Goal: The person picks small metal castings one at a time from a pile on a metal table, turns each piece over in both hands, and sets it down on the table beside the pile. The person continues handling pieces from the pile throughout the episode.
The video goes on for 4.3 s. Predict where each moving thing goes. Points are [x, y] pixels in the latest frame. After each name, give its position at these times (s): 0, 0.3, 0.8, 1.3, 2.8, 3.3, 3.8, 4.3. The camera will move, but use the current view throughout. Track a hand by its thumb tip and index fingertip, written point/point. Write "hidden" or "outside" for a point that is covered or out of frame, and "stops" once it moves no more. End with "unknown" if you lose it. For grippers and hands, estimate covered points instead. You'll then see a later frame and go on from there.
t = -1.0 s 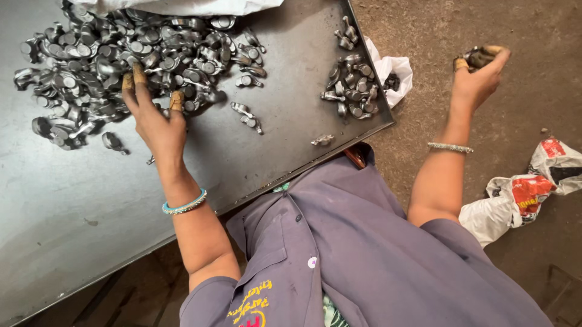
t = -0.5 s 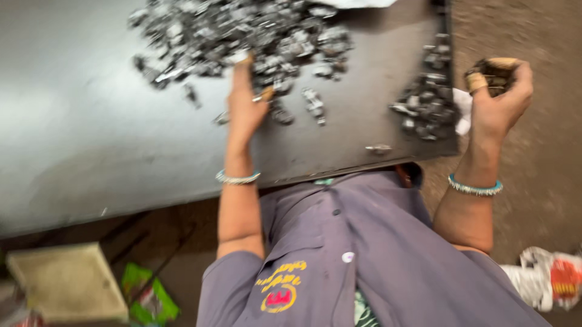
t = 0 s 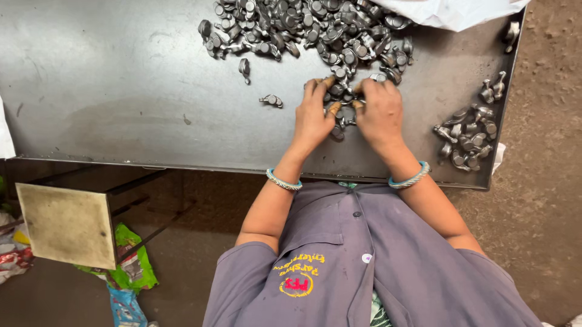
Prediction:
handful of dark metal castings: [445, 109] [399, 99] [399, 129] [393, 140] [398, 127] [402, 128] [406, 129] [377, 121]
handful of grey metal castings: [337, 94] [359, 106] [363, 142] [358, 146] [359, 142] [340, 134] [351, 135] [334, 131]
small metal casting: hidden [389, 106] [384, 120] [374, 132] hidden hidden hidden hidden
small metal casting: hidden hidden hidden hidden hidden [361, 120] [410, 117] [344, 126]
left hand: [337, 104]/[331, 77] [356, 113]/[352, 87] [376, 129]/[376, 127] [361, 116]/[376, 127] [350, 114]/[368, 122] [340, 117]/[342, 100] [351, 122]/[358, 108] [323, 107]/[344, 110]
right hand: [359, 104]/[362, 91] [400, 107]/[412, 92] [402, 120]/[400, 108] [394, 130]/[390, 122] [387, 127]/[381, 113] [383, 131]/[385, 118] [426, 112]/[413, 112] [371, 129]/[371, 112]

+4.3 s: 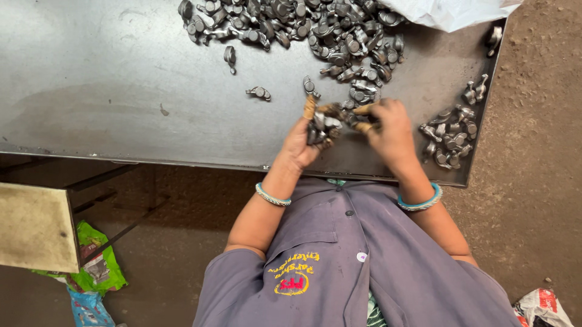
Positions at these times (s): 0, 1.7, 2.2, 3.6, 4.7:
handful of dark metal castings: [366, 119] hidden [372, 112] [378, 116] [374, 129]
small bunch of metal castings: hidden hidden [287, 18] [336, 122] [345, 116]
left hand: [310, 103]/[332, 107] outside [296, 59]/[292, 2] [340, 112]/[344, 108] [344, 132]/[343, 97]
right hand: [359, 126]/[360, 110] [350, 124]/[341, 107] [371, 113]/[376, 96] [376, 122]/[374, 101] [376, 135]/[377, 117]

